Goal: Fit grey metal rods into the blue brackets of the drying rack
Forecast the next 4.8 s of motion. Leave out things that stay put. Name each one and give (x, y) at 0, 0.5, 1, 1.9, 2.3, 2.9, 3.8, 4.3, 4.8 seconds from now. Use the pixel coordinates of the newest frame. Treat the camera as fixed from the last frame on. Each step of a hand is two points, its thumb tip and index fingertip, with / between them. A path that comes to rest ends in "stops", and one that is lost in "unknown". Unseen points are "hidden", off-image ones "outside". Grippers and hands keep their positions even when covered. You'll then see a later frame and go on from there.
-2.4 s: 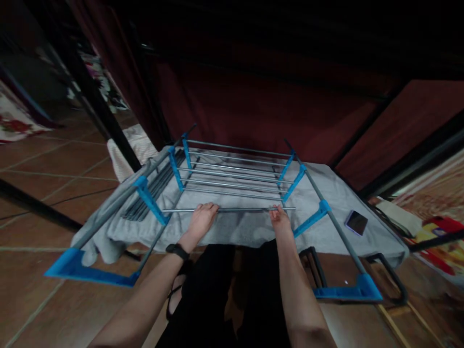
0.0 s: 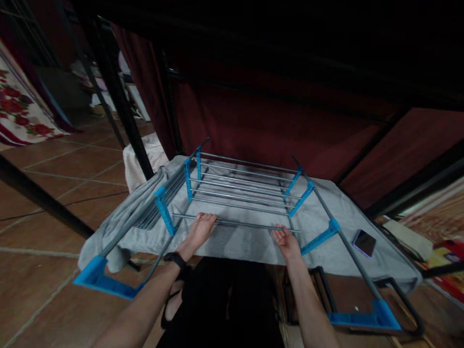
grey metal rod: (235, 223) (237, 210) (241, 205) (233, 207) (238, 212) (243, 218) (236, 223) (237, 220) (234, 215)
left hand: (210, 224)/(216, 224) (208, 214)/(213, 212) (215, 213)/(214, 212) (220, 208)/(211, 211) (228, 213)/(219, 215) (218, 214)/(215, 216) (210, 220)/(212, 221) (212, 219)/(215, 215) (229, 212)/(227, 210)
right hand: (280, 227)/(282, 227) (286, 207)/(289, 209) (302, 191)/(300, 191) (309, 200)/(302, 200) (294, 214)/(289, 212) (293, 225)/(292, 226) (278, 230)/(278, 229) (273, 230)/(275, 228) (271, 228)/(272, 227)

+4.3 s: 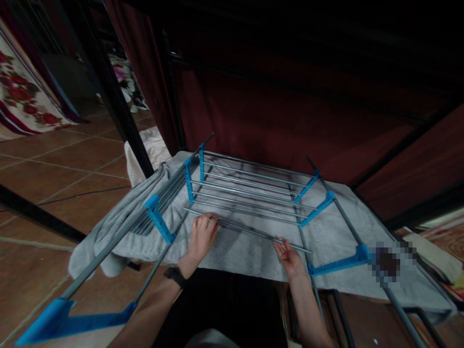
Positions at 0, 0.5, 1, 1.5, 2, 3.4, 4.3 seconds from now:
grey metal rod: (243, 228) (240, 223) (239, 187) (271, 164) (247, 214) (237, 230) (236, 230)
left hand: (215, 227)/(219, 222) (234, 223)/(232, 218) (256, 202)/(257, 194) (265, 196)/(268, 181) (250, 219)/(261, 213) (207, 227)/(213, 226) (205, 226)/(209, 227)
right hand: (283, 242)/(285, 240) (281, 239)/(282, 238) (272, 229)/(267, 231) (283, 227)/(282, 227) (294, 225)/(295, 220) (295, 239)/(294, 241) (293, 242)/(294, 241)

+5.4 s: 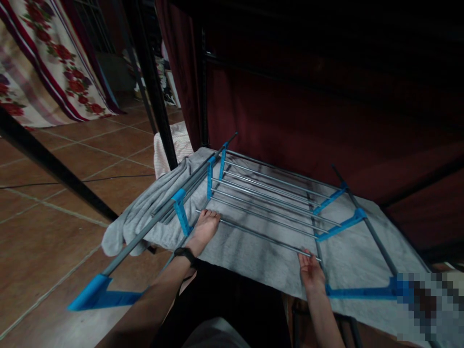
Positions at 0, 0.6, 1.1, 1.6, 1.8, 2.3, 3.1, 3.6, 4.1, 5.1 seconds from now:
left hand: (216, 220)/(220, 221) (213, 219)/(218, 215) (216, 221)/(218, 216) (220, 223)/(222, 217) (220, 224)/(221, 216) (220, 224)/(221, 219) (222, 224)/(222, 218) (222, 220)/(223, 215) (216, 211)/(212, 216) (225, 217)/(224, 215)
right hand: (311, 255)/(311, 255) (314, 255)/(315, 255) (315, 252)/(317, 254) (312, 251)/(315, 252) (312, 252)/(315, 253) (312, 253)/(315, 254) (312, 255)/(314, 258) (310, 255)/(313, 256) (311, 254)/(314, 256) (302, 244)/(303, 248)

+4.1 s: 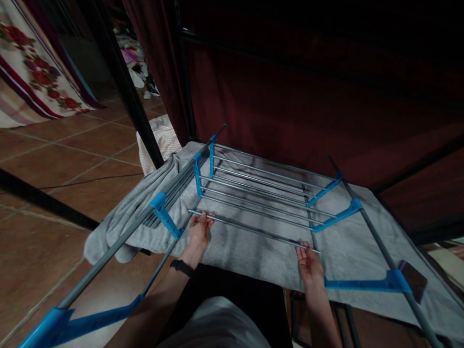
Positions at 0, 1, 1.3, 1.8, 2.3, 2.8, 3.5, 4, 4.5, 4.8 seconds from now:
grey metal rod: (249, 229) (246, 225) (251, 221) (256, 219) (252, 220) (251, 221) (253, 222) (249, 227) (252, 229) (253, 230)
left hand: (207, 212)/(203, 216) (218, 217)/(217, 215) (219, 215)/(217, 214) (217, 212)/(218, 211) (217, 212)/(217, 211) (217, 213)/(218, 210) (221, 215)/(221, 212) (212, 213)/(211, 211) (203, 211)/(203, 208) (202, 214)/(198, 211)
right hand: (308, 248)/(311, 249) (298, 239)/(299, 243) (300, 234)/(302, 235) (307, 227)/(305, 231) (308, 229)/(305, 231) (303, 235)/(306, 235) (307, 239)/(311, 240) (310, 250)/(313, 251) (312, 250)/(317, 252) (316, 249)/(320, 250)

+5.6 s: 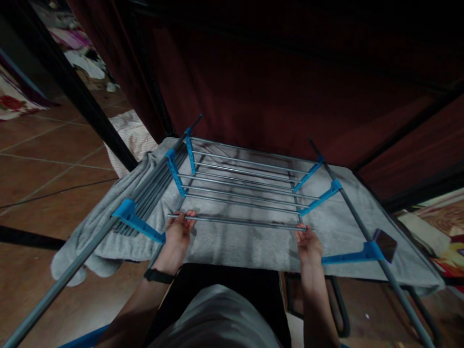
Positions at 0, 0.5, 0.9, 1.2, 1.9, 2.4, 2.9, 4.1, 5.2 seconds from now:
grey metal rod: (236, 221) (236, 221) (226, 217) (231, 213) (217, 197) (261, 147) (254, 207) (229, 220) (237, 228)
left hand: (185, 216)/(182, 215) (210, 217)/(206, 214) (227, 218)/(224, 213) (242, 217)/(240, 211) (250, 209)/(246, 194) (246, 197)/(247, 178) (246, 211)/(258, 203) (225, 222)/(227, 222) (214, 230)/(215, 228)
right hand: (307, 229)/(308, 229) (295, 229)/(297, 231) (292, 229)/(292, 230) (292, 231)/(293, 231) (267, 221)/(269, 222) (267, 222)/(266, 221) (280, 219)/(279, 219) unknown

